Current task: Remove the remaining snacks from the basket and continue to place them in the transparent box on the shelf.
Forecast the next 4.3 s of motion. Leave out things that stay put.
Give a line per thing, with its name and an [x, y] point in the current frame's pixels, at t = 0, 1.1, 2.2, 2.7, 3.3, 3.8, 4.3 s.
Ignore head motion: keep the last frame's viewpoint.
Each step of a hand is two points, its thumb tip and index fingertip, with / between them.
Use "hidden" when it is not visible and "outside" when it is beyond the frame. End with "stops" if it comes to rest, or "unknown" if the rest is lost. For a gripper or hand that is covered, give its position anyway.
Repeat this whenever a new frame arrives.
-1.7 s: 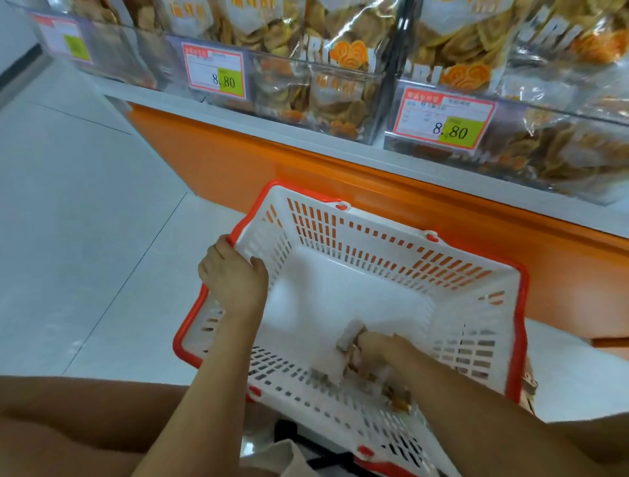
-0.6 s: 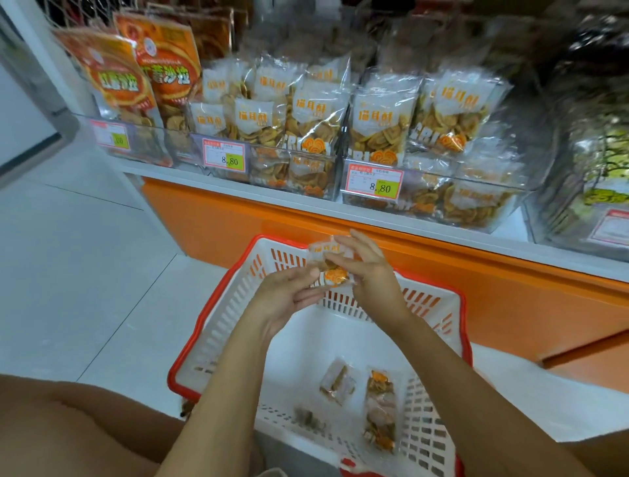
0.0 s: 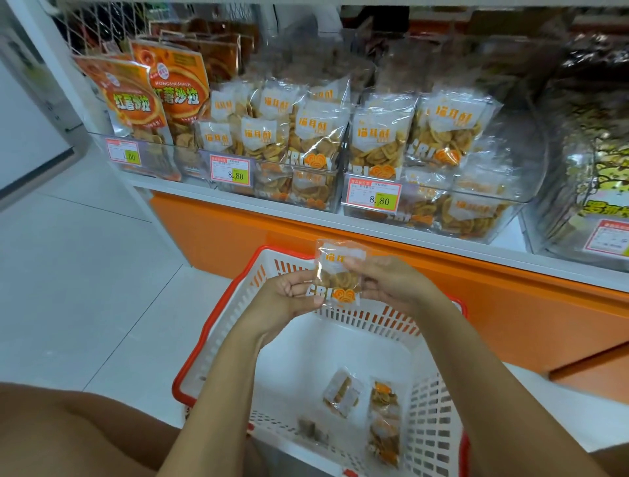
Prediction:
clear cat-ear crisp packet: [339, 275] [446, 153] [435, 163] stops
clear cat-ear crisp packet: [342, 392] [342, 392] [342, 392] [336, 393] [324, 386] [309, 307] [384, 255]
left hand: [322, 303]/[326, 276] [361, 187]/[345, 183] [246, 284]/[238, 272] [249, 304]/[226, 282] [257, 306]/[227, 281] [296, 280]/[304, 300] [338, 225]/[355, 280]
right hand: [340, 262]/[337, 269] [454, 148]/[493, 134] [360, 352]/[363, 356] [342, 393]/[327, 370] [325, 376]/[325, 375] [327, 280]/[315, 288] [412, 205]/[415, 251]

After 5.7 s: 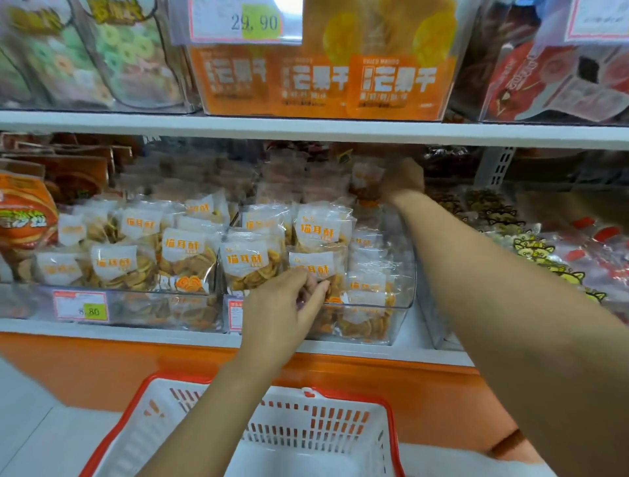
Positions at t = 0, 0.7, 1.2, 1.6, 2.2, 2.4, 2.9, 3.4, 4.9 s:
clear cat-ear crisp packet: outside outside outside outside outside outside outside [228, 463] [406, 196]
left hand: [325, 280]/[314, 297] [321, 279]/[313, 297] [310, 291]/[317, 285] [227, 449]/[225, 440] outside outside outside [199, 440]/[210, 465] [309, 277]/[305, 286]
right hand: [378, 172]/[390, 168] [363, 200]/[354, 193] [363, 227]/[378, 255] [287, 464]/[293, 441] outside outside outside/[287, 476] [250, 397]/[238, 409] [406, 191]/[413, 199]

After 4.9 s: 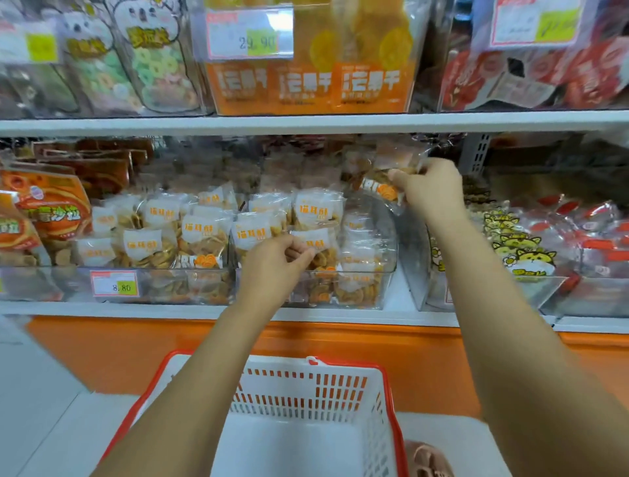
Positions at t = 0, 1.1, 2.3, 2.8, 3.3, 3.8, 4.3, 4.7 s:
clear cat-ear crisp packet: [390, 174] [362, 167] [357, 175] stops
clear cat-ear crisp packet: outside outside outside outside [259, 473] [253, 400] [294, 326] [408, 213]
left hand: [311, 247]/[308, 254] [309, 248]/[311, 252] [180, 470]/[177, 475] outside [196, 474]/outside [235, 426]/[245, 434] [264, 340]/[273, 337] [327, 248]/[325, 243]
right hand: [391, 171]/[398, 178] [354, 184]/[355, 183] outside/[324, 471] outside [255, 433]/[265, 448] [254, 344]/[253, 371] [300, 323]/[315, 329] [407, 215]/[415, 228]

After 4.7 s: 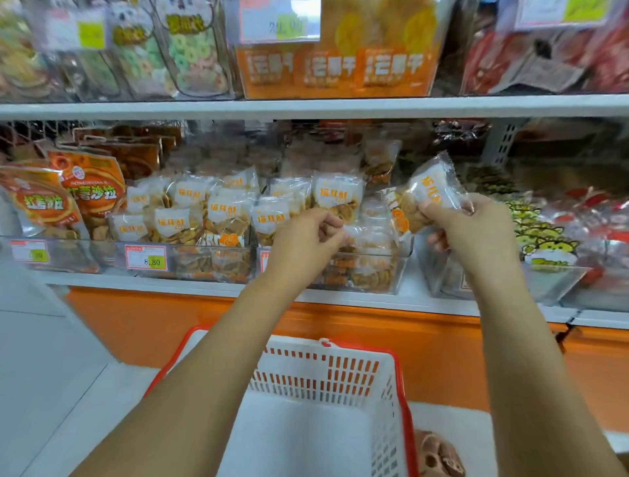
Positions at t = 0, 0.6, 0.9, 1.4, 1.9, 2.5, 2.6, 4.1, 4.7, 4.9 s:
clear cat-ear crisp packet: [426, 197] [385, 160] [382, 159] [380, 158] [378, 159] [383, 154] [381, 159] stops
clear cat-ear crisp packet: hidden hidden hidden hidden hidden hidden hidden outside [233, 425] [226, 396]
left hand: [345, 230]/[342, 225] [348, 240]/[340, 248] [348, 239]/[341, 247] [349, 238]/[343, 246] [348, 239]/[342, 246] [347, 237]/[340, 246] [347, 237]/[341, 245] [161, 427]/[136, 405] [175, 395]/[166, 383] [201, 378]/[211, 399]
right hand: [425, 199]/[432, 212] [391, 162]/[404, 153] [394, 161]/[398, 155] [399, 150]/[402, 146] [396, 151]/[400, 144] [372, 184]/[371, 182] [372, 195]/[370, 193] outside [237, 439]/[245, 426] [234, 399]/[219, 386]

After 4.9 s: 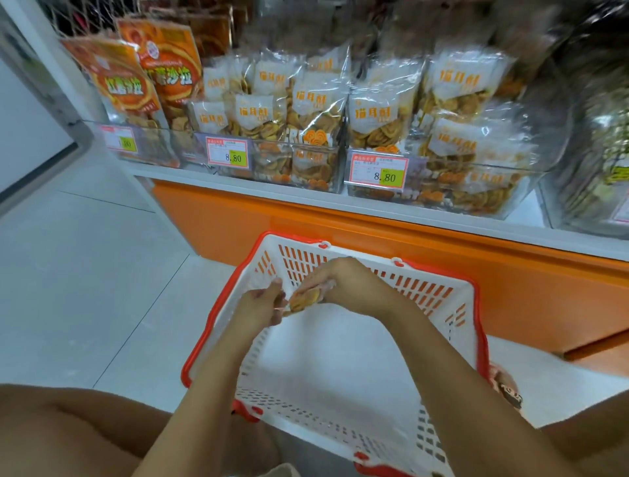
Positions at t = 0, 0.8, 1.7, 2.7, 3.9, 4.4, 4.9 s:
clear cat-ear crisp packet: [307, 297] [372, 238] [572, 49] [524, 54] [522, 41] [533, 26] [548, 9]
left hand: [279, 278]/[287, 297] [329, 211]/[349, 237] [467, 136]/[455, 138] [453, 143]/[453, 143] [473, 145]/[451, 145] [462, 135]/[456, 131] [459, 127]/[451, 90]
right hand: [312, 301]/[298, 287] [399, 193]/[372, 215] [565, 50]/[602, 56] [561, 23]/[558, 1] [527, 50]/[526, 7] outside/[526, 17] [470, 82]/[468, 38]

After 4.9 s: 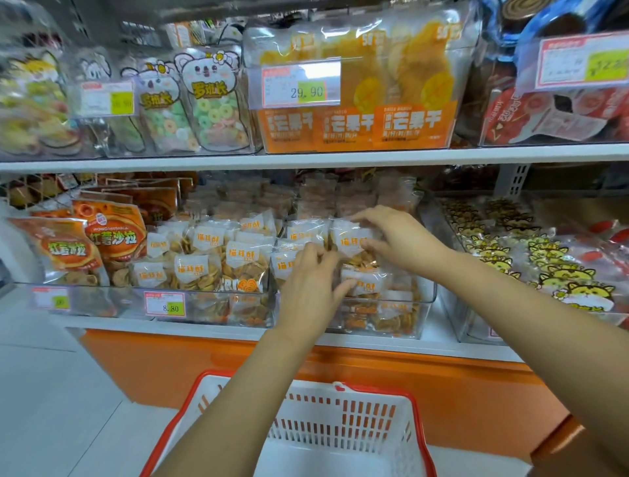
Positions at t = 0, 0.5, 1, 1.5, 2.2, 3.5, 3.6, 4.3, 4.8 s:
clear cat-ear crisp packet: [363, 286] [356, 266] [360, 265] [359, 266] [343, 268] stops
clear cat-ear crisp packet: [395, 196] [395, 196] [395, 196] [395, 196] [395, 196] [393, 207] [395, 210] [384, 204] [384, 204]
left hand: [356, 277]/[345, 249] [345, 243]/[341, 228] [378, 270]/[350, 237] [385, 287]/[342, 226] [340, 249]/[325, 230] [351, 253]/[332, 231] [354, 257]/[333, 233] [340, 251]/[323, 216] [336, 250]/[327, 224]
right hand: [358, 241]/[350, 213] [364, 214]/[357, 216] [355, 227]/[348, 224] [365, 286]/[360, 216] [347, 232]/[356, 211] [376, 191]/[375, 186] [380, 191]/[383, 182] [368, 217]/[382, 209] [347, 244]/[352, 226]

